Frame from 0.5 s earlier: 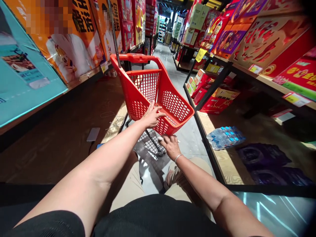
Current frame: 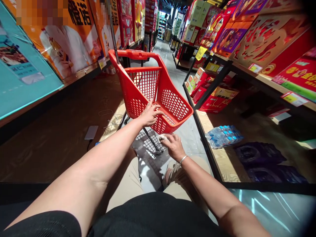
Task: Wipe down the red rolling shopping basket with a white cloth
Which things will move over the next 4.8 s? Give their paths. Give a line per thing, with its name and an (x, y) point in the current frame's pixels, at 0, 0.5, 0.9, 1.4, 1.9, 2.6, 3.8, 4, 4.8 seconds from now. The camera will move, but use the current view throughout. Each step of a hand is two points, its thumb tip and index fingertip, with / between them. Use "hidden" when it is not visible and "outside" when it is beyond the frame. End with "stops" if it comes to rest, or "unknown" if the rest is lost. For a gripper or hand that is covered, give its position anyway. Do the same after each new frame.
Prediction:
white cloth: (163, 138) (171, 125) (185, 117) (155, 122) (157, 127) (158, 123) (170, 119) (155, 121) (158, 119)
left hand: (154, 118)/(163, 115) (169, 130)/(169, 118) (166, 127)/(163, 126) (145, 112)/(149, 122) (144, 112)/(149, 123) (147, 116)/(147, 123) (149, 121)/(142, 124) (144, 120)/(141, 124) (135, 113)/(135, 100)
right hand: (167, 143)/(161, 140) (176, 132)/(169, 123) (187, 124)/(185, 115) (156, 130)/(151, 124) (158, 135)/(152, 130) (165, 127)/(158, 122) (174, 125)/(167, 118) (162, 127)/(155, 122) (163, 127)/(159, 121)

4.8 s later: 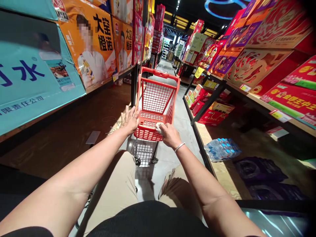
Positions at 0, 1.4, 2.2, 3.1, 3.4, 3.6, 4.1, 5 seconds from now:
red rolling shopping basket: (156, 107) (160, 109) (157, 112) (162, 112) (164, 112) stops
white cloth: (159, 127) (154, 142) (170, 114) (157, 123) (149, 147) (149, 139) (150, 144) (158, 125)
left hand: (139, 120)/(140, 109) (148, 130)/(149, 131) (145, 129)/(140, 133) unknown
right hand: (164, 134)/(159, 129) (156, 143)/(151, 142) (172, 119)/(168, 115) (159, 130)/(153, 123) (149, 148)/(144, 147) (151, 142)/(147, 139) (151, 147)/(146, 146) (164, 128)/(158, 124)

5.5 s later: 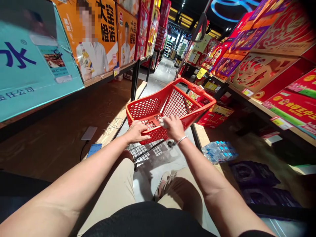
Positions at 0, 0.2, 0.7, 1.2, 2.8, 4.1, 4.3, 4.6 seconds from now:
red rolling shopping basket: (168, 112) (168, 112) (168, 112) (172, 112) (173, 117) (168, 117) stops
white cloth: (162, 121) (157, 123) (177, 114) (151, 126) (194, 116) (160, 132) (158, 140) (155, 129)
left hand: (151, 137)/(143, 134) (151, 134)/(142, 134) (143, 124)/(146, 116) (147, 114)/(150, 117) (147, 123)/(148, 118) (150, 113)/(154, 116) stops
right hand: (168, 124)/(164, 120) (164, 126)/(159, 122) (179, 116)/(177, 113) (154, 132)/(150, 129) (192, 125)/(188, 117) (159, 138)/(156, 136) (156, 144)/(154, 142) (156, 135)/(152, 132)

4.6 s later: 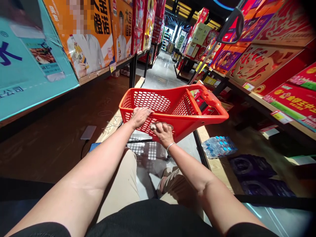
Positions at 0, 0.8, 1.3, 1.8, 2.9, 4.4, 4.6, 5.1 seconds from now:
red rolling shopping basket: (169, 114) (165, 116) (161, 116) (161, 116) (162, 113) (159, 110) stops
white cloth: (156, 127) (165, 135) (170, 131) (157, 115) (169, 127) (214, 112) (203, 110) (193, 111)
left hand: (150, 110)/(154, 114) (145, 110)/(149, 114) (142, 110)/(147, 114) (144, 112)/(144, 115) (161, 113)/(163, 112) (156, 107)/(155, 111) (171, 113)/(171, 109) (165, 106)/(166, 109)
right hand: (157, 132)/(153, 129) (167, 140)/(162, 136) (175, 136)/(169, 133) (160, 121)/(156, 116) (171, 134)/(167, 131) (218, 120)/(211, 112) (206, 119)/(200, 111) (200, 119)/(189, 116)

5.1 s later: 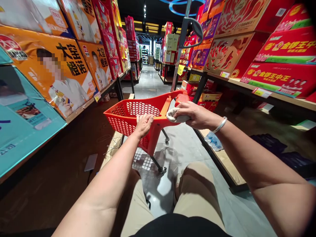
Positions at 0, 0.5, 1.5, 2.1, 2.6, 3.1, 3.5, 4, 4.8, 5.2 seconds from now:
red rolling shopping basket: (148, 120) (146, 123) (143, 124) (144, 126) (137, 124) (138, 127) (140, 126) (146, 124) (155, 122) (158, 119)
white cloth: (175, 115) (176, 104) (154, 132) (182, 115) (180, 110) (178, 104) (177, 99) (183, 101) (190, 104) (158, 130)
left hand: (152, 117)/(155, 119) (150, 120)/(153, 122) (142, 115)/(153, 122) (152, 122)/(153, 125) (162, 130)/(162, 129) (158, 133)/(159, 131) (160, 135)/(160, 131) (170, 136)/(167, 135) (151, 117)/(153, 124) (152, 115)/(150, 125)
right hand: (182, 120)/(173, 120) (177, 110)/(172, 106) (148, 145)/(147, 142) (186, 122)/(179, 119) unknown

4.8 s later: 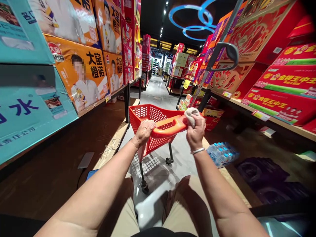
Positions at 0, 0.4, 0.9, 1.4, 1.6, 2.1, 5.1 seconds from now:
white cloth: (192, 117) (159, 136) (177, 116) (191, 113) (174, 117) (184, 119) hidden
left hand: (155, 123)/(155, 130) (156, 121)/(152, 130) (153, 123)/(150, 130) (142, 119)/(148, 119) (138, 116)/(140, 104) (159, 123)/(157, 115) (152, 129)/(152, 118)
right hand: (188, 122)/(188, 115) (160, 145)/(155, 144) (179, 121)/(175, 116) (191, 117)/(190, 114) (176, 123)/(173, 118) (187, 126)/(182, 121) unknown

